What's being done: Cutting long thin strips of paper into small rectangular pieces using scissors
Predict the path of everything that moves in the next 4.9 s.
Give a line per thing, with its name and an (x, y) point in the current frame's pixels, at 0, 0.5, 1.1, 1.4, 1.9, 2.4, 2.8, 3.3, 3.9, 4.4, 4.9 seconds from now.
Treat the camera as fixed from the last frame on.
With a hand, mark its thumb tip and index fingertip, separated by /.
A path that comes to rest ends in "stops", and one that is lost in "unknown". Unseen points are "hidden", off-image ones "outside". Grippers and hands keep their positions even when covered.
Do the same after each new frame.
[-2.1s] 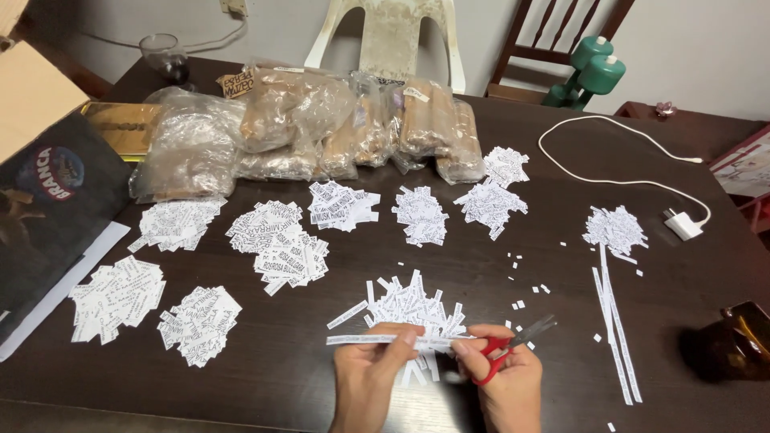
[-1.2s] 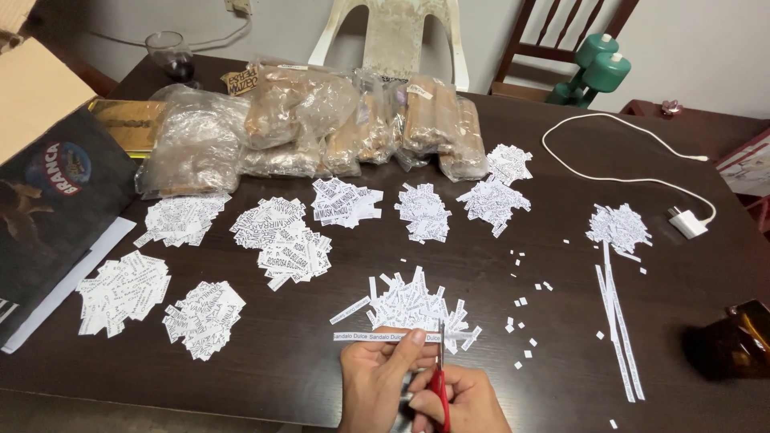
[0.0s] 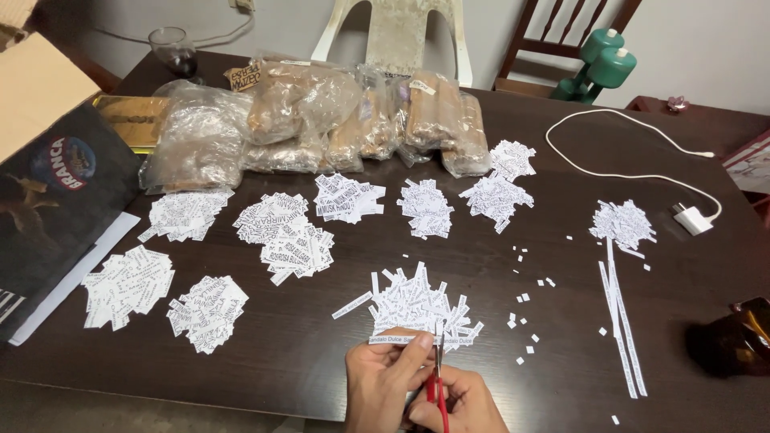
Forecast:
red-handled scissors: (437, 373) (506, 353) (468, 363) (440, 378) (449, 369) outside outside outside outside (540, 355) (587, 383)
long printed paper strip: (419, 340) (413, 350) (420, 326) (439, 342) (428, 343) hidden hidden hidden hidden hidden hidden
long printed paper strip: (617, 334) (617, 334) (617, 334) (617, 334) (617, 334) (617, 334) (617, 334) (539, 355) (504, 422) (458, 403) (468, 363)
left hand: (429, 336)/(436, 344) (437, 349)/(444, 345) (407, 328)/(416, 330) (434, 342)/(426, 375) (429, 336)/(429, 365) (519, 423)/(485, 399) outside/(662, 413) outside/(534, 431) outside outside (472, 403)/(476, 363)
right hand: (412, 409)/(404, 398) (449, 353)/(457, 342) (444, 387)/(431, 373) (417, 413)/(412, 406) (426, 395)/(422, 406) unknown

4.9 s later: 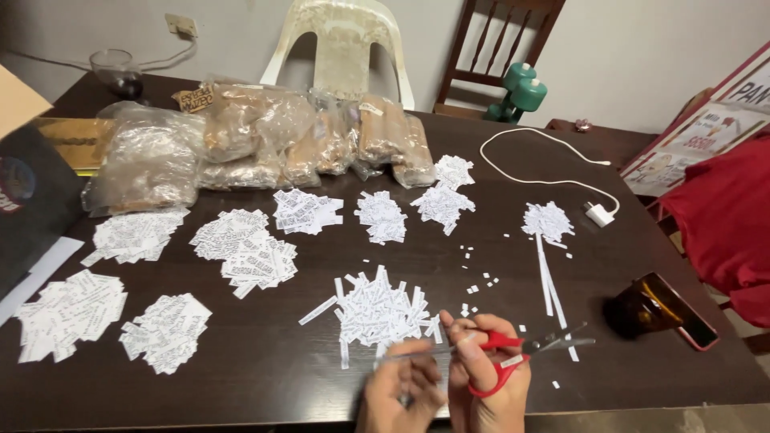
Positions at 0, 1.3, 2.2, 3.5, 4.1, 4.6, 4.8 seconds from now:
red-handled scissors: (525, 346) (498, 361) (451, 358) (465, 326) (401, 356) (411, 353) (454, 334)
long printed paper strip: (427, 352) (445, 319) (384, 311) (363, 334) (363, 330) (351, 333) (361, 343)
left hand: (433, 381)/(434, 347) (511, 323)/(512, 330) (427, 303)/(431, 306) (378, 326)/(387, 321) (385, 320)/(393, 330) (386, 321)/(394, 332) (394, 332)/(403, 330)
right hand: (463, 339)/(476, 320) (474, 380)/(473, 376) (437, 390)/(422, 367) (421, 330)/(429, 321) (378, 386)/(376, 383) (385, 373)/(383, 373) (408, 342)/(412, 330)

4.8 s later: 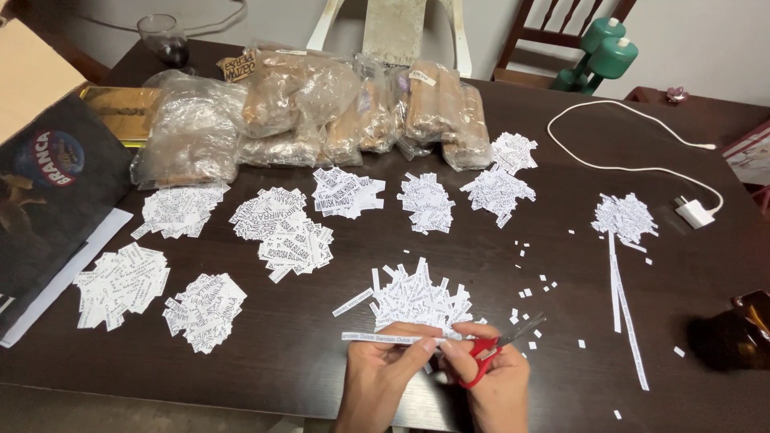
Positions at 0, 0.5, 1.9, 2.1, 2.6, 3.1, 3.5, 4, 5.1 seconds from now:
red-handled scissors: (498, 344) (493, 348) (489, 345) (442, 375) (436, 370) (545, 413) outside outside (539, 336)
long printed paper strip: (395, 339) (402, 319) (420, 329) (424, 320) (430, 337) hidden hidden hidden hidden
long printed paper strip: (629, 327) (629, 327) (629, 327) (629, 327) (629, 327) (629, 327) (629, 327) (664, 382) (433, 327)
left hand: (431, 342)/(441, 339) (398, 318)/(409, 318) (406, 331)/(417, 329) (410, 320)/(416, 324) (425, 333)/(432, 347) (472, 395)/(438, 415) outside/(646, 408) outside (379, 380)/(366, 400)
right hand: (445, 347)/(451, 332) (460, 358)/(451, 347) (451, 358)/(449, 347) (419, 415)/(409, 392) (409, 397)/(406, 403) (525, 430)/outside outside outside (483, 329)/(492, 321)

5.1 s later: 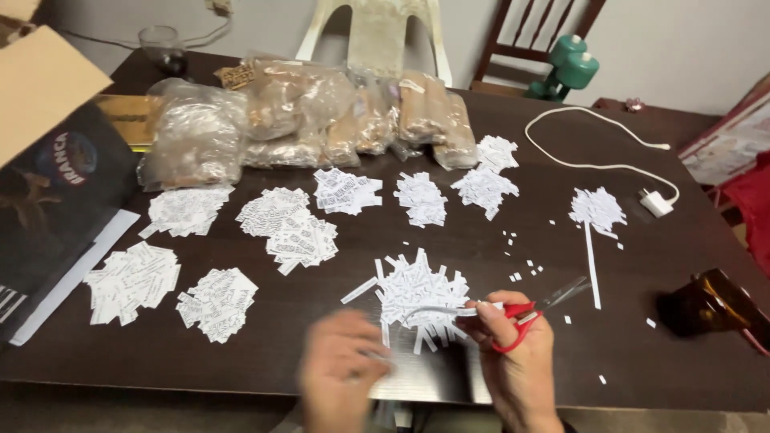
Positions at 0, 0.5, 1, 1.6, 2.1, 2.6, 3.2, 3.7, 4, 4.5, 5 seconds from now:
red-handled scissors: (534, 308) (561, 323) (546, 354) (616, 348) (558, 338) (462, 338) (458, 333) (516, 312) (472, 338) (455, 345) (506, 325)
long printed paper strip: (436, 312) (421, 324) (497, 296) (496, 303) (459, 290) (418, 303) (392, 302) (404, 314) (395, 297) (417, 312) (409, 320)
left hand: (395, 351)/(384, 370) (490, 310)/(501, 305) (551, 301)/(548, 309) (559, 311)/(566, 310) (496, 290)/(500, 296) (455, 303)/(459, 310) (439, 300)/(447, 310) (432, 309)/(443, 306) (417, 290)/(426, 293) (441, 308)/(448, 318) (446, 316)/(456, 315)
right hand: (484, 306)/(491, 299) (504, 310)/(512, 308) (521, 377)/(517, 367) (565, 333)/(566, 328) (534, 342)/(514, 345) (437, 364)/(433, 355) (429, 352)/(430, 355) (469, 313)/(480, 300) (451, 365)/(438, 353) (430, 369)/(426, 364) (457, 331)/(459, 322)

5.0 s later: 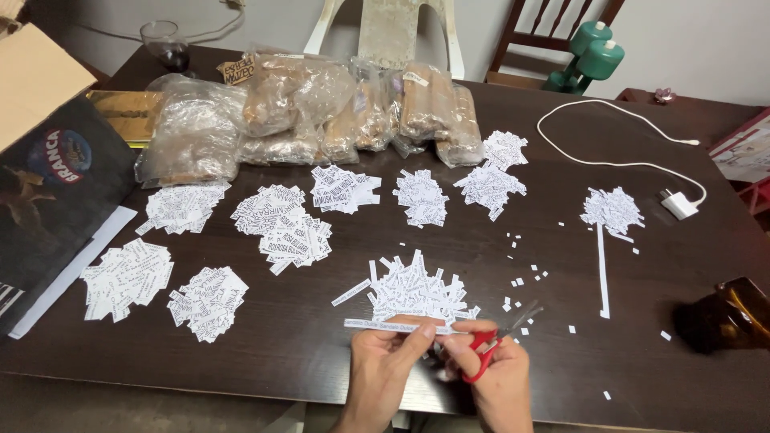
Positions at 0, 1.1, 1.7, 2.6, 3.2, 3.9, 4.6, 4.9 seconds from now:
red-handled scissors: (499, 336) (439, 359) (510, 328) (443, 349) (604, 407) outside outside (585, 395)
long printed paper strip: (398, 327) (424, 328) (431, 324) (442, 315) hidden hidden hidden hidden
long printed paper strip: (603, 271) (603, 271) (603, 271) (603, 271) (603, 271) (585, 289) (579, 368) (497, 385)
left hand: (432, 327)/(443, 325) (427, 326)/(435, 342) (419, 324)/(430, 323) (428, 316)/(435, 323) (527, 378)/(494, 383) (559, 337)/(588, 307) (541, 379)/(537, 367) (472, 388)/(456, 372)
right hand: (448, 341)/(451, 330) (410, 380)/(410, 384) (462, 330)/(473, 316) (414, 371)/(418, 381) (598, 424)/(554, 429) outside outside/(541, 418) (526, 379)/(541, 370)

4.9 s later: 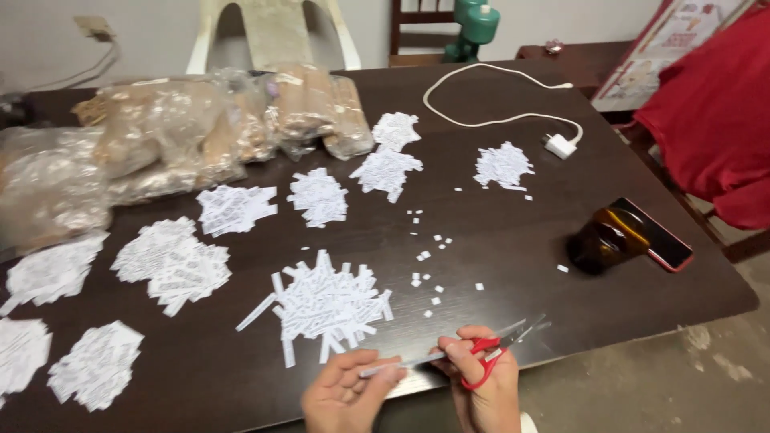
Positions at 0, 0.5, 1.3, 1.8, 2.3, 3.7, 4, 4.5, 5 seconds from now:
red-handled scissors: (502, 344) (436, 305) (417, 324) (474, 316) (410, 328) (429, 287) (364, 342) (372, 333) (423, 295)
long printed paper strip: (421, 360) (299, 349) (341, 287) (393, 278) (361, 281) (295, 301) (294, 299) (298, 313) (318, 320)
left hand: (398, 370)/(381, 359) (319, 371)/(302, 329) (373, 285)/(382, 291) (420, 279)/(424, 289) (392, 279)/(406, 277) (308, 297)/(321, 293) (321, 291)/(337, 299) (339, 304)/(355, 312) (339, 315)/(348, 307)
right hand: (448, 346)/(463, 332) (387, 311)/(397, 301) (388, 352)/(390, 347) (447, 330)/(442, 334) (389, 362)/(389, 356) (385, 301)/(394, 290) (352, 384)/(341, 368) (347, 361)/(346, 365) (377, 310)/(389, 297)

